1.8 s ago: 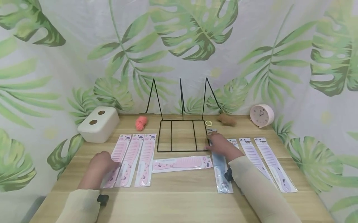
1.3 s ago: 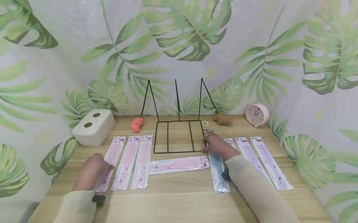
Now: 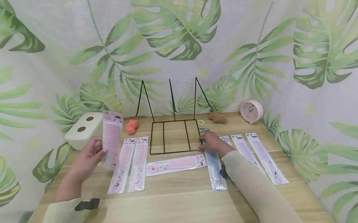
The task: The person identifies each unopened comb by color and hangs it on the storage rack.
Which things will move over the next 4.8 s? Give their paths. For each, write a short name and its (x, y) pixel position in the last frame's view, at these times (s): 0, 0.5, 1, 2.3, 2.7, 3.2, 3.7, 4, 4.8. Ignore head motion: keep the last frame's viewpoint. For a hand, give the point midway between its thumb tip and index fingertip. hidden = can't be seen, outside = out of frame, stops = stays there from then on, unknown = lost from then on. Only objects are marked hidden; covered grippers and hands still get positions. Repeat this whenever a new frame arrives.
packaged pink comb: (111, 141) (128, 139) (130, 140) (144, 107) stops
packaged pink comb: (123, 165) (123, 165) (123, 165) (123, 165) (123, 165) (123, 165) (123, 165) (123, 165) (108, 168)
left hand: (103, 144) (115, 142) (119, 142) (136, 114) (137, 112) (137, 112) (127, 139) (118, 154) (102, 163)

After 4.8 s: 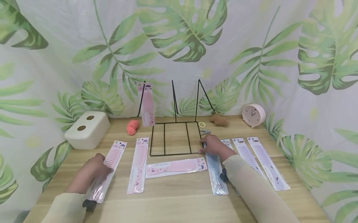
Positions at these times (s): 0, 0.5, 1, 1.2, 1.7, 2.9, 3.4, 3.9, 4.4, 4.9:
packaged pink comb: (109, 169) (108, 157) (120, 144) (129, 142) (137, 139) (147, 113) (148, 109) stops
left hand: (102, 163) (101, 151) (114, 141) (122, 141) (129, 138) (136, 113) (138, 113) (137, 114) (138, 133) (131, 152)

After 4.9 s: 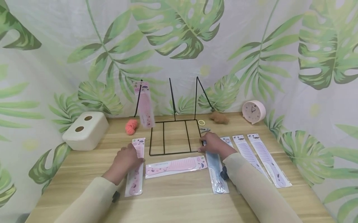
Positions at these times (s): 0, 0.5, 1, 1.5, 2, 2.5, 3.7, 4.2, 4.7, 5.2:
packaged pink comb: (136, 167) (120, 169) (121, 160) (129, 146) (131, 141) (133, 138) (141, 111) (145, 107) stops
left hand: (130, 152) (117, 159) (119, 146) (121, 140) (122, 135) (123, 132) (131, 108) (135, 109) (133, 111) (160, 159)

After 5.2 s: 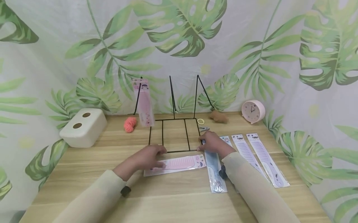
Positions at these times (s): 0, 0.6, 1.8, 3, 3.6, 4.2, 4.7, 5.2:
packaged pink comb: (175, 164) (173, 166) (135, 138) (143, 114) (144, 110) (144, 107) stops
left hand: (159, 158) (156, 167) (126, 147) (134, 125) (135, 122) (134, 122) (146, 142) (146, 144)

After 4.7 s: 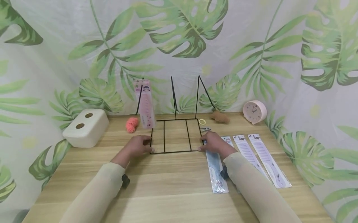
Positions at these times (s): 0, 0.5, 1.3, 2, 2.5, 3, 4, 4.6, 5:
packaged purple comb: (268, 160) (268, 160) (268, 160) (268, 160) (266, 158) (264, 155) (212, 129) (183, 132) (184, 132)
right hand: (192, 143) (193, 143) (193, 143) (257, 143) (261, 153) (263, 149) (213, 129) (185, 131) (184, 129)

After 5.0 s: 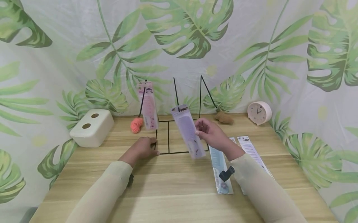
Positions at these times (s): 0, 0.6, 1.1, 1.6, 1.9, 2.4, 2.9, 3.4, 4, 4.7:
packaged purple comb: (189, 132) (180, 110) (178, 106) (176, 105) stops
packaged purple comb: (253, 154) (253, 154) (253, 154) (253, 154) (253, 154) (253, 154) (253, 154) (255, 162) (255, 159) (253, 128)
right hand: (189, 129) (179, 108) (177, 105) (176, 106) (176, 106) (181, 110) (209, 135) (243, 151) (248, 153) (249, 125)

